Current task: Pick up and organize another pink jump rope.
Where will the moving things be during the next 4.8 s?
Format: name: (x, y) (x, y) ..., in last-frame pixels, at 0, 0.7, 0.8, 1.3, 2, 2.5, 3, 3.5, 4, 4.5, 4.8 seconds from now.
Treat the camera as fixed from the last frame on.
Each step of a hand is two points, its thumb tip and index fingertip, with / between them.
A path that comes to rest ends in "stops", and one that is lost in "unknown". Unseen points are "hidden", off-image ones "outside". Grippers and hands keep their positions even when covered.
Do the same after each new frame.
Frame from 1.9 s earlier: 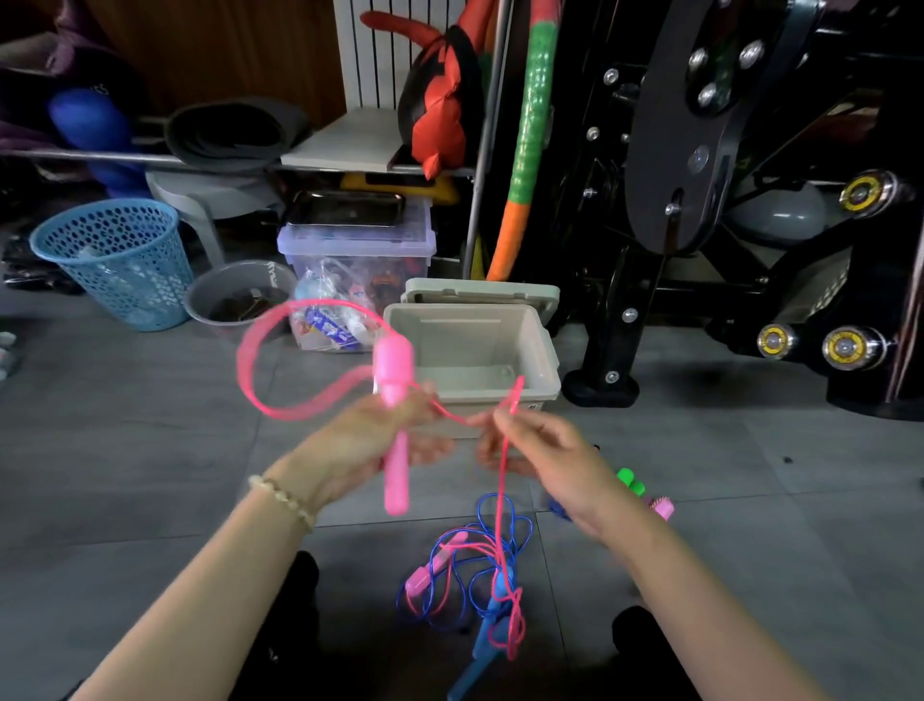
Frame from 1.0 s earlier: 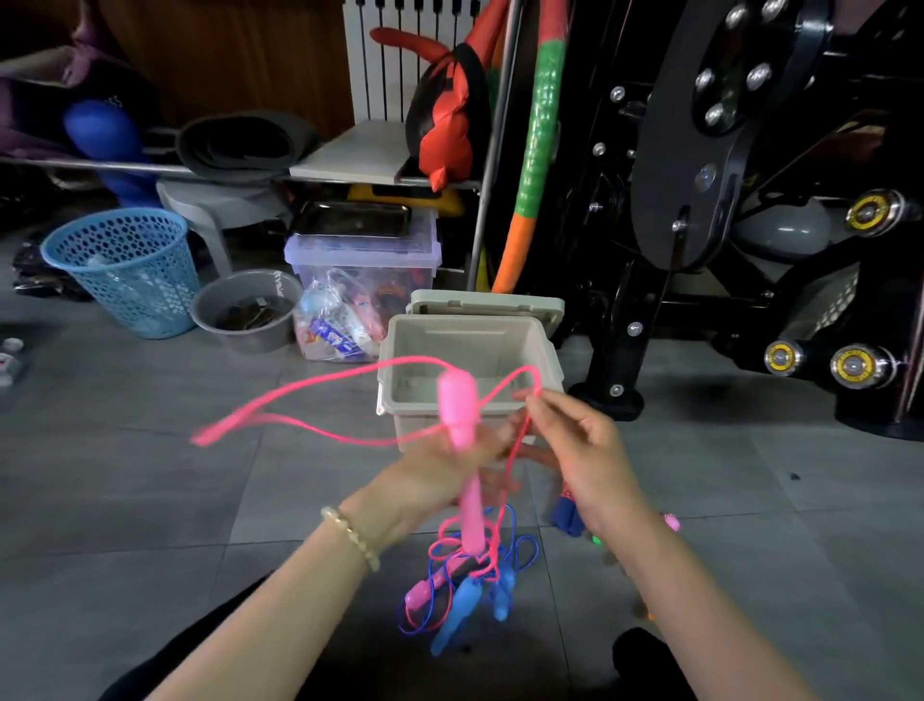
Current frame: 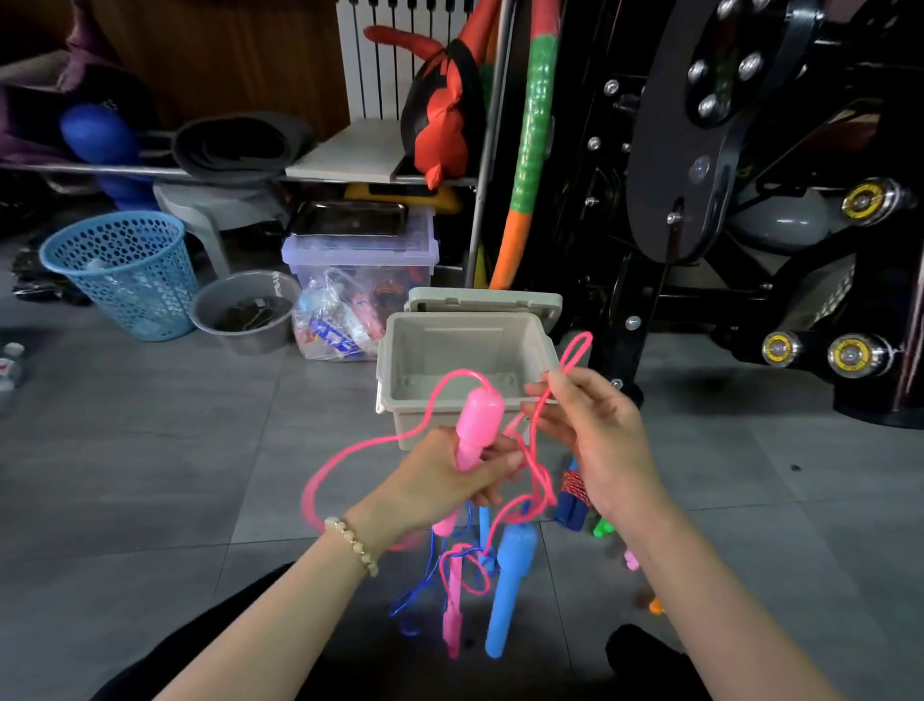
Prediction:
pink plastic jump rope: (472, 441) (439, 421) (424, 413) (479, 447) (448, 437) (447, 437) (451, 441) (462, 440) (462, 470) (408, 426) (405, 424)
blue plastic jump rope: (484, 571) (469, 538) (473, 538) (486, 565) (480, 556) (475, 561) (481, 549) (488, 538) (489, 531) (514, 509) (516, 538)
left hand: (518, 458)/(522, 463) (477, 392)/(491, 412) (457, 378)/(469, 417) (526, 440)/(539, 448) (493, 407)/(489, 414) (479, 393)/(478, 397) (497, 423)/(493, 424) (493, 429)/(477, 457) (496, 427)/(504, 447) (429, 404)/(437, 411) (433, 394)/(439, 402)
right hand: (548, 376)/(543, 383) (625, 355)/(622, 372) (642, 351)/(639, 368) (565, 368)/(558, 383) (502, 443)/(510, 449) (485, 463)/(475, 488) (513, 446)/(521, 478) (509, 449)/(531, 484) (526, 429)/(528, 456) (599, 393)/(595, 432) (589, 423)/(597, 454)

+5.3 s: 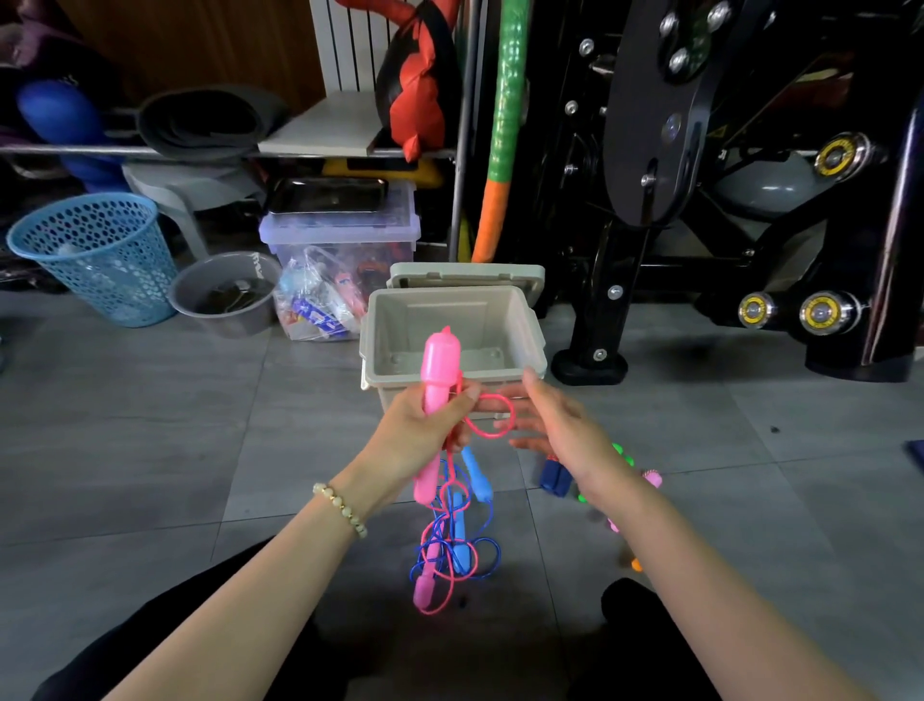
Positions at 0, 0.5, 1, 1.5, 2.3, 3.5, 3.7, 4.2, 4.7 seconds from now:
pink plastic jump rope: (436, 412) (425, 432) (392, 394) (368, 375) (270, 217) (380, 440) (397, 429) (405, 446) (400, 442)
blue plastic jump rope: (461, 535) (458, 539) (447, 536) (443, 563) outside outside outside outside outside
left hand: (476, 385)/(483, 399) (474, 434)/(480, 440) (418, 342)/(450, 348) (404, 302)/(407, 301) outside/(335, 18) (463, 411)/(489, 396) (473, 438)/(477, 429) (460, 348)/(466, 341) (434, 290)/(455, 287)
right hand: (518, 372)/(493, 395) (575, 326)/(544, 327) (478, 381)/(462, 380) (447, 478)/(432, 492) (427, 523)/(411, 541) (499, 255)/(472, 271) (499, 257)/(457, 279) (428, 472)/(440, 432) (413, 480)/(405, 434)

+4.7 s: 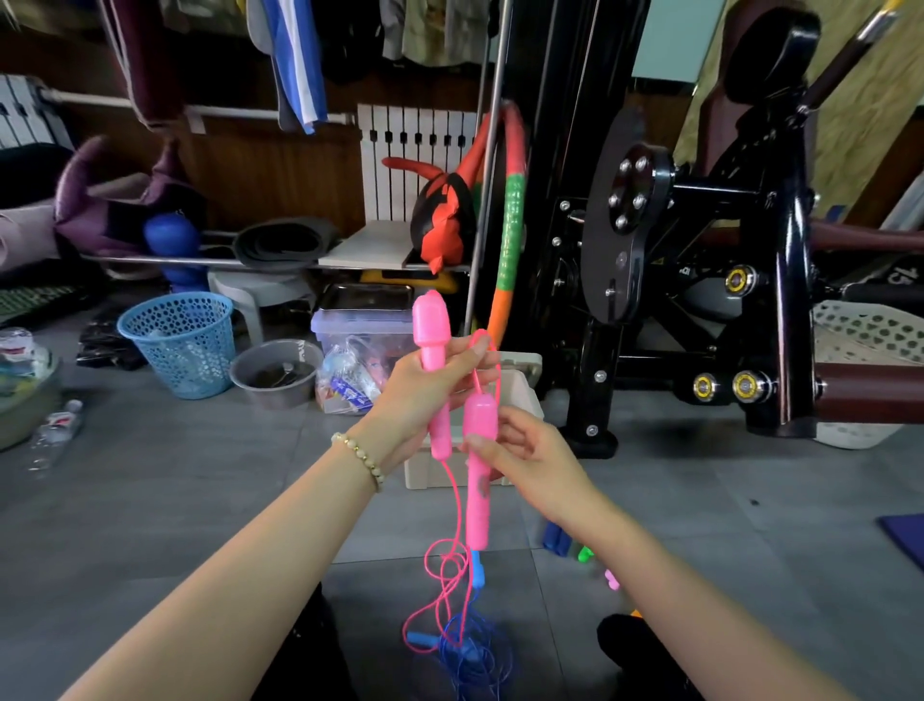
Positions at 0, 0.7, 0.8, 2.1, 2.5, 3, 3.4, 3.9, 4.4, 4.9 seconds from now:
pink plastic jump rope: (462, 419) (470, 439) (470, 440) (481, 411) (484, 405) (485, 396) (485, 376) (426, 242) (476, 214) (545, 343)
left hand: (483, 342)/(491, 343) (506, 419)/(526, 426) (508, 427)/(521, 429) (516, 432)/(531, 413) (516, 438)/(526, 438) (511, 430)/(519, 422) (504, 404)/(513, 421) (450, 251)/(463, 274) (492, 203)/(484, 267) (535, 373)/(468, 357)
right hand: (468, 441)/(464, 417) (494, 385)/(481, 407) (492, 386)/(484, 410) (473, 360)/(475, 315) (478, 357)/(487, 310) (474, 361)/(480, 302) (479, 343)/(490, 286) (477, 329)/(486, 319) (489, 194)/(513, 201) (504, 324)/(563, 302)

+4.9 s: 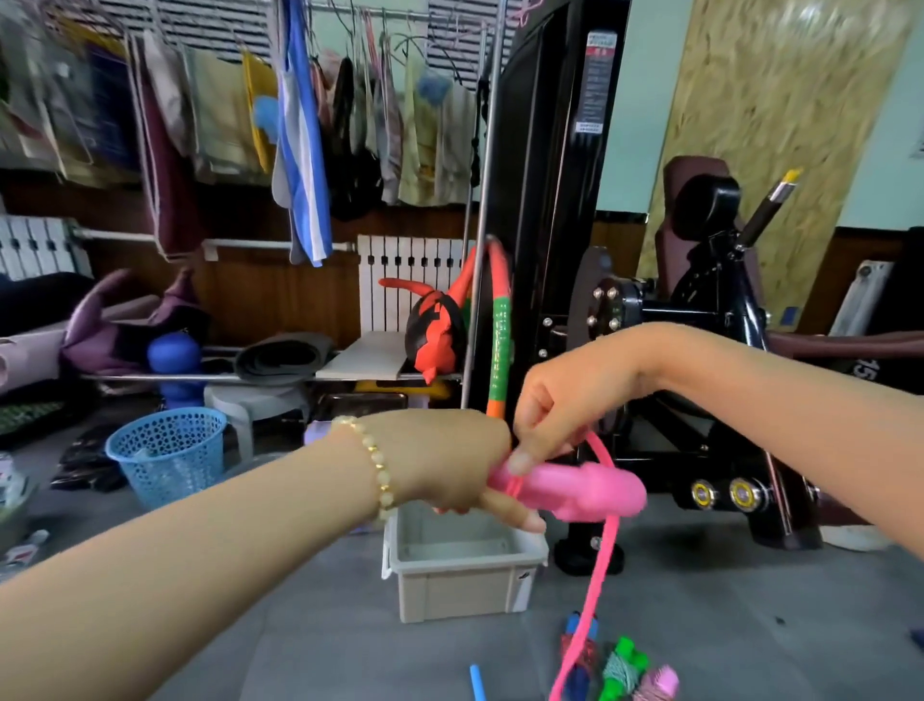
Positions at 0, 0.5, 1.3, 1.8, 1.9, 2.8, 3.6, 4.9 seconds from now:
pink plastic jump rope: (549, 489) (469, 479) (515, 472) (475, 473) (469, 468) (440, 425) (473, 496) (464, 488)
left hand: (541, 516)/(478, 502) (479, 462)/(468, 517) (513, 448)/(521, 517) (489, 457)/(487, 512) (490, 457)/(482, 506) (447, 406)/(445, 445) (487, 521)/(447, 509) (482, 483)/(427, 520)
right hand: (510, 471)/(562, 453) (468, 463)/(467, 395) (485, 501)/(451, 460) (473, 491)/(469, 509) (468, 495)/(455, 494) (470, 445)/(476, 476) (464, 489)/(463, 483) (449, 430)/(448, 435)

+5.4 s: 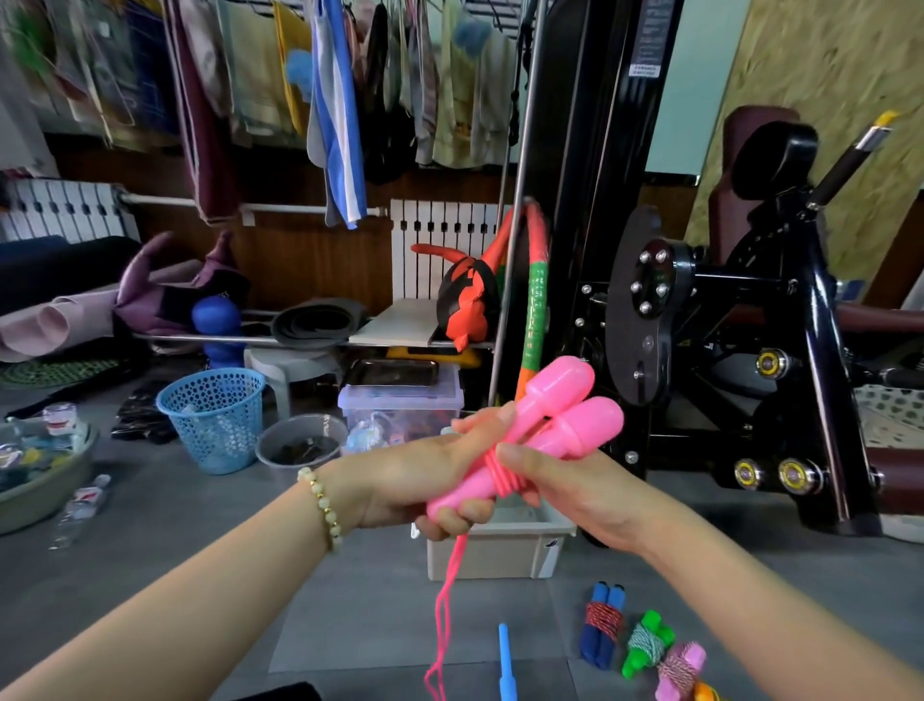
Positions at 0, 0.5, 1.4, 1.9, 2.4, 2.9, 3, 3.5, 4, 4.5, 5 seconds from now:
pink plastic jump rope: (513, 455) (499, 446) (474, 459) (514, 485) (525, 484) (509, 497) (493, 467) (521, 477) (488, 458) (458, 457) (507, 490)
left hand: (517, 407)/(538, 502) (520, 427)/(497, 476) (491, 430)/(468, 471) (551, 513)/(507, 516) (540, 512)/(513, 487) (535, 482)/(497, 539) (513, 446)/(507, 509) (525, 431)/(544, 512) (495, 418)/(495, 475) (463, 419)/(458, 459) (539, 510)/(489, 501)
right hand: (494, 454)/(469, 449) (505, 454)/(502, 473) (513, 477)/(497, 473) (506, 478)/(524, 472) (494, 481)/(554, 474) (500, 455)/(501, 398) (517, 433)/(522, 390) (517, 494)/(487, 462) (501, 464)/(500, 499) (505, 446)/(511, 483) (515, 428)/(526, 474)

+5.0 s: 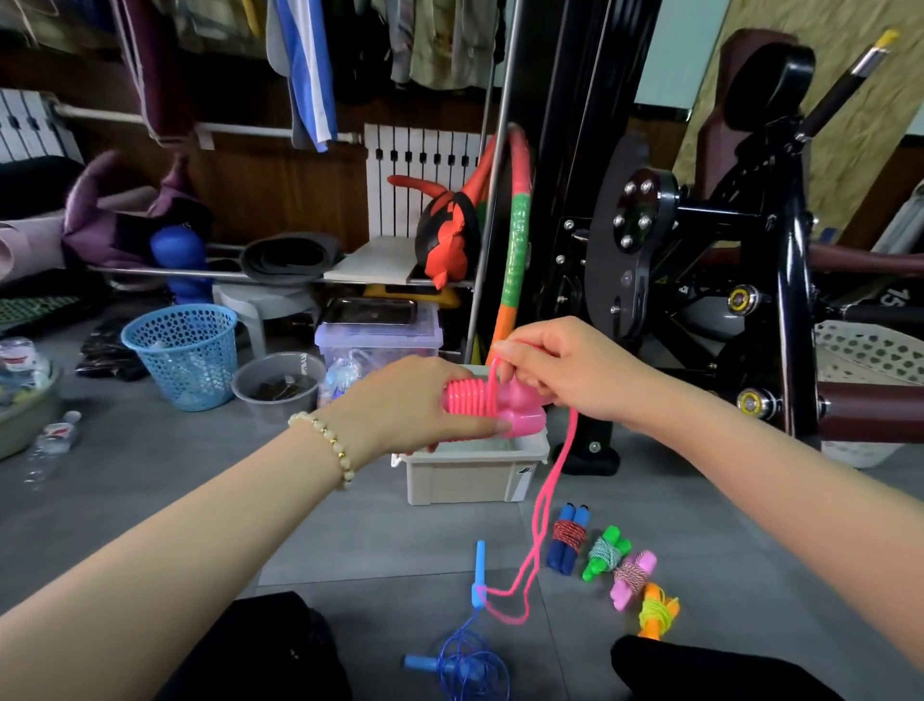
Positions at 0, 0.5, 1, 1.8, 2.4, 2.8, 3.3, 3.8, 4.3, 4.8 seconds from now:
pink plastic jump rope: (484, 402) (485, 441) (488, 430) (470, 415) (452, 434) (447, 403) (446, 390) (447, 412) (479, 467) (501, 476)
left hand: (514, 420)/(466, 415) (503, 461)/(446, 445) (515, 421)/(458, 438) (486, 375)/(494, 444) (475, 393)/(467, 474) (466, 372)/(445, 430) (461, 366)/(458, 385) (472, 428)/(446, 424) (483, 502)/(468, 449) (518, 502)/(484, 475)
right hand: (493, 342)/(502, 386) (486, 416)/(497, 412) (486, 380)/(479, 378) (476, 428)/(452, 389) (453, 463)/(462, 470) (463, 405)/(476, 430) (463, 412)/(460, 441) (470, 408)/(491, 431) (483, 474)/(497, 451) (489, 458)/(530, 457)

